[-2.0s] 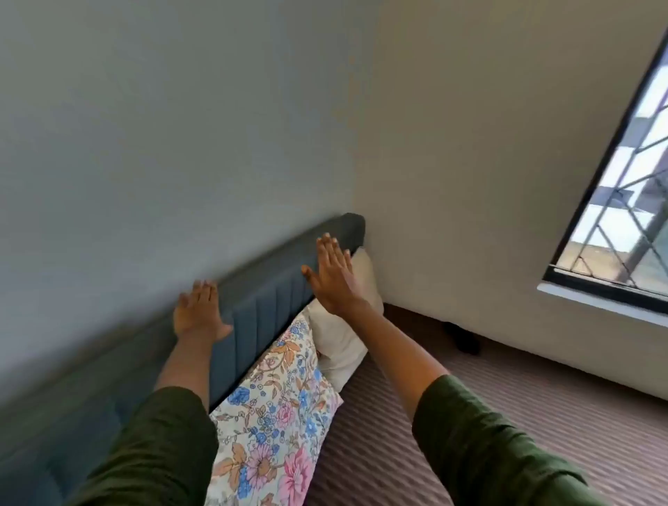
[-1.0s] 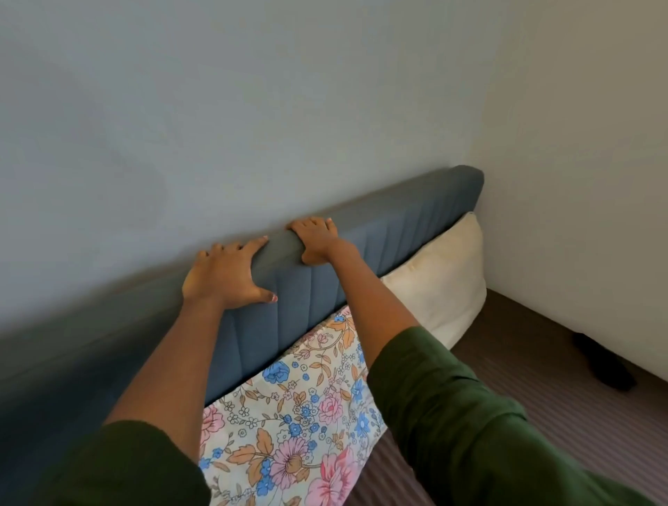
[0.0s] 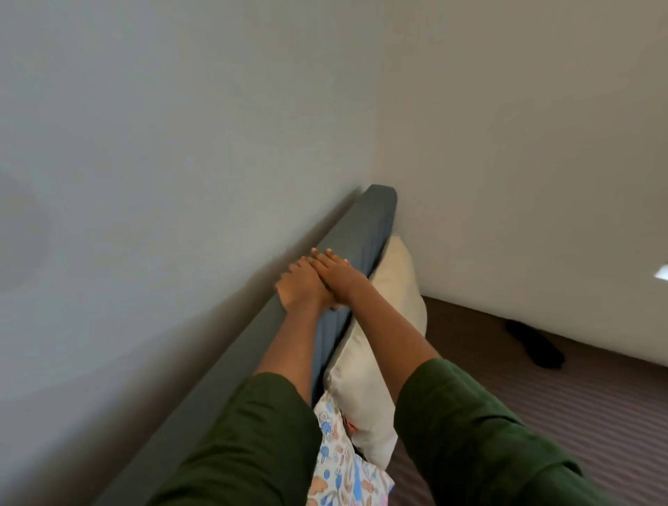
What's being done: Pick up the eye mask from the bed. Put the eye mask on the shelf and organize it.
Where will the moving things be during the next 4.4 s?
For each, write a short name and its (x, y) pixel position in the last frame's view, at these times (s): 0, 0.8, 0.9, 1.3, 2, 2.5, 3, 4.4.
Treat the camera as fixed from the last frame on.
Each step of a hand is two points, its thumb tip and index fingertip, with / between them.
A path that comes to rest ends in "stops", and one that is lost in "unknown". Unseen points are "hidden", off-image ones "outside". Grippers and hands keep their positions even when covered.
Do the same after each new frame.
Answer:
black eye mask: (535, 344) (535, 344) (535, 344) (535, 344) (535, 344) (535, 344) (535, 344) (441, 274)
left hand: (339, 306)/(299, 261) (353, 280)/(323, 238) (363, 269)/(333, 228) (376, 257)/(351, 218) (379, 253)/(344, 216) (420, 269)/(403, 242) (488, 399)/(461, 358) (420, 289)/(420, 251)
right hand: (329, 295)/(307, 254) (353, 280)/(344, 240) (369, 274)/(357, 241) (464, 308)/(463, 287) (509, 349)/(510, 342) (506, 364)/(508, 353) (500, 357)/(509, 346) (450, 284)/(449, 274)

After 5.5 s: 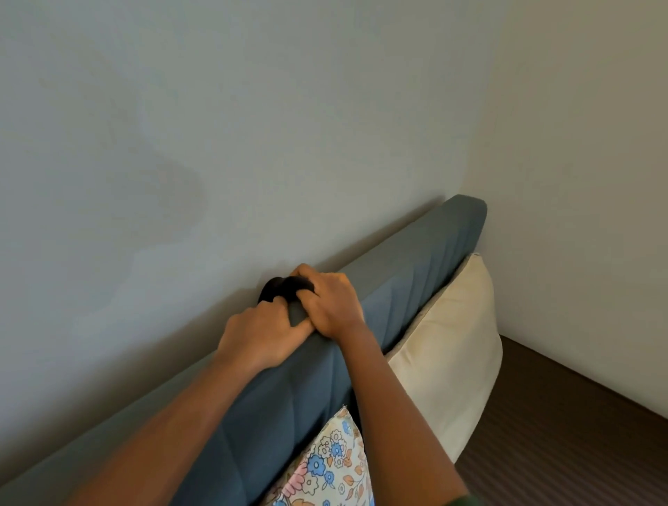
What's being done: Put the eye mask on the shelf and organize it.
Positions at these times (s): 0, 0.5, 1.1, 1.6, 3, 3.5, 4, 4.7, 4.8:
black eye mask: (287, 288) (293, 284) (299, 277) (279, 300) outside outside hidden hidden hidden
left hand: (317, 311)/(286, 308) (317, 314)/(287, 307) (310, 311)/(280, 305) outside/(43, 450) unknown
right hand: (300, 288)/(290, 282) (301, 289)/(289, 285) (314, 287)/(302, 274) (300, 324)/(294, 297) outside outside unknown

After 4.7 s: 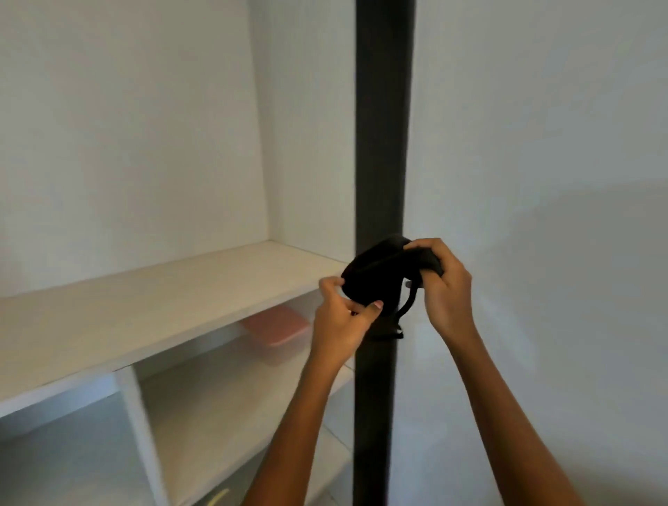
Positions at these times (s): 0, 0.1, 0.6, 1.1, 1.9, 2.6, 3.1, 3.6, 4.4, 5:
black eye mask: (383, 271) (332, 270) (176, 251) (180, 292) (167, 275) (172, 311) (147, 270) (160, 310) (169, 306) (168, 310)
left hand: (382, 300)/(350, 281) (332, 298)/(294, 264) (171, 271)/(122, 223) (150, 298)/(132, 262) (126, 271)/(137, 274) (126, 309)/(123, 308) (116, 271)/(111, 266) (127, 308)/(138, 293) (149, 319)/(165, 282) (123, 323)/(157, 304)
right hand: (424, 271)/(405, 250) (367, 263)/(349, 245) (216, 235)/(199, 225) (220, 287)/(191, 275) (196, 248)/(197, 254) (199, 300)/(203, 292) (194, 274)/(187, 261) (182, 279)/(178, 275) (215, 289)/(217, 286) (214, 288)/(230, 280)

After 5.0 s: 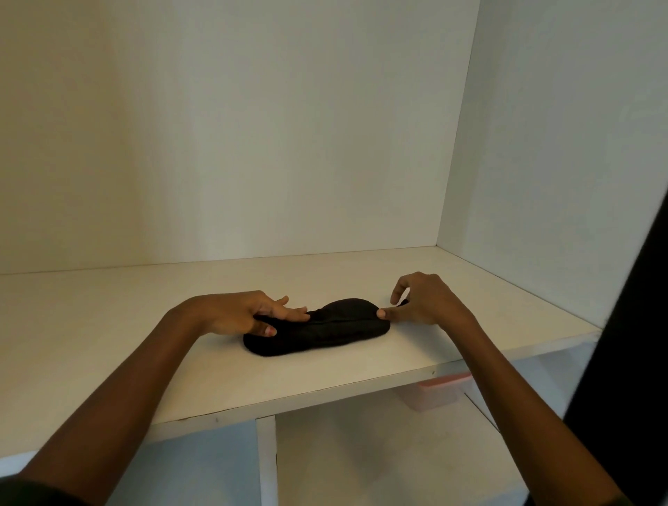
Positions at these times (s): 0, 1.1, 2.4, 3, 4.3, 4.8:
black eye mask: (319, 328) (325, 327) (278, 326) (292, 318) (271, 329) (263, 329)
left hand: (271, 333)/(309, 317) (319, 305)/(314, 284) (353, 322)/(320, 300) (229, 328)/(233, 325) (254, 320)/(247, 321) (250, 319)/(249, 308)
right hand: (376, 312)/(395, 302) (364, 307)/(383, 298) (308, 266)/(297, 267) (242, 303)/(236, 300) (274, 307)/(279, 304) (266, 325)/(283, 295)

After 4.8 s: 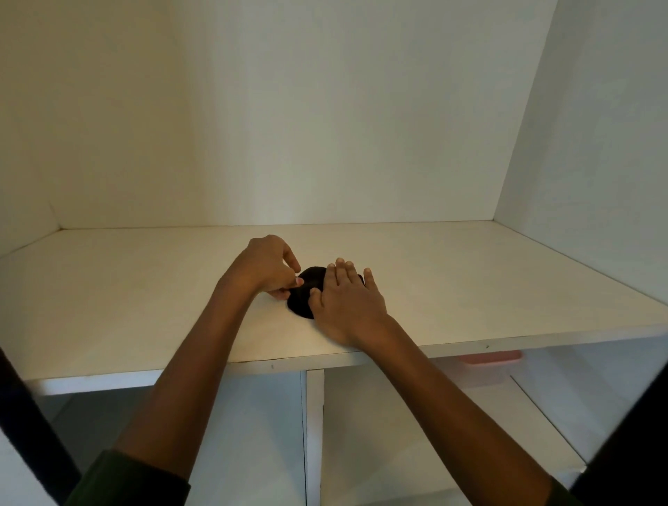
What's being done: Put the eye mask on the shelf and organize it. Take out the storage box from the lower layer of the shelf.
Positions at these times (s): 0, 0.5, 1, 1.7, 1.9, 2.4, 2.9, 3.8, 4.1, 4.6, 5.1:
black eye mask: (312, 291) (320, 298) (318, 303) (327, 291) stops
clear plastic storage box: (483, 373) (483, 373) (483, 373) (483, 373) (483, 373) (483, 373) (626, 353) hidden hidden outside (651, 295)
pink plastic lid: (490, 358) (490, 358) (490, 358) (490, 358) (490, 358) (490, 358) (494, 359) (594, 405) (666, 469) outside (491, 221)
left hand: (300, 281)/(299, 270) (338, 269)/(332, 255) (344, 253)/(339, 264) (560, 419)/(551, 403) (521, 402)/(521, 397) (463, 365)/(447, 361) (468, 356)/(450, 356) (549, 425)/(537, 452) (524, 345)/(486, 294) (474, 355)/(415, 344) (435, 292)/(419, 319)
right hand: (315, 287)/(331, 259) (304, 298)/(323, 260) (323, 276)/(325, 260) (541, 341)/(519, 347) (552, 374)/(535, 377) (513, 364)/(519, 374) (501, 352)/(504, 353) (637, 371)/(640, 367) outside outside (561, 198)/(540, 211)

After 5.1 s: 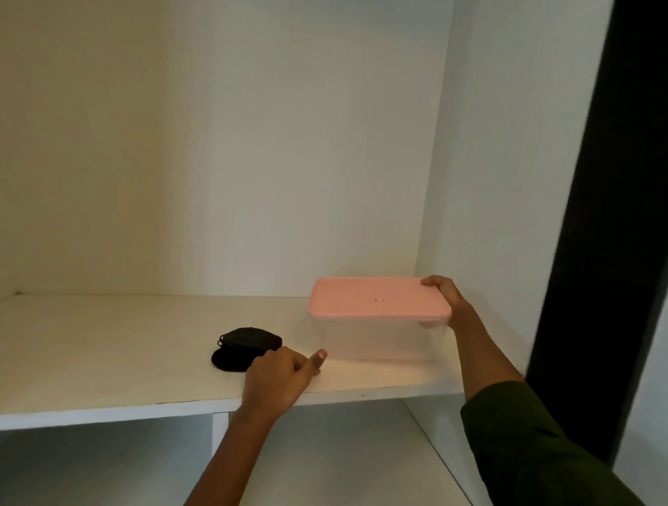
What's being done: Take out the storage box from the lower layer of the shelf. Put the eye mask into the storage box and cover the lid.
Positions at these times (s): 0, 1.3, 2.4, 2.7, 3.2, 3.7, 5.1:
clear plastic storage box: (379, 336) (382, 335) (370, 334) (374, 334) (372, 334) (371, 324) (371, 337)
pink plastic lid: (378, 297) (378, 300) (372, 300) (374, 304) (373, 302) (391, 237) (451, 316)
left hand: (322, 349)/(316, 373) (343, 327)/(317, 301) (352, 327)/(315, 289) (351, 328)/(318, 293) (350, 326)/(319, 299) (353, 325)/(316, 296) (349, 338)/(298, 295)
right hand: (424, 282)/(416, 291) (338, 319)/(332, 311) (381, 257)/(378, 257) (403, 292)/(414, 297) (401, 290)/(416, 292) (443, 218)/(442, 219) (382, 247)/(392, 250)

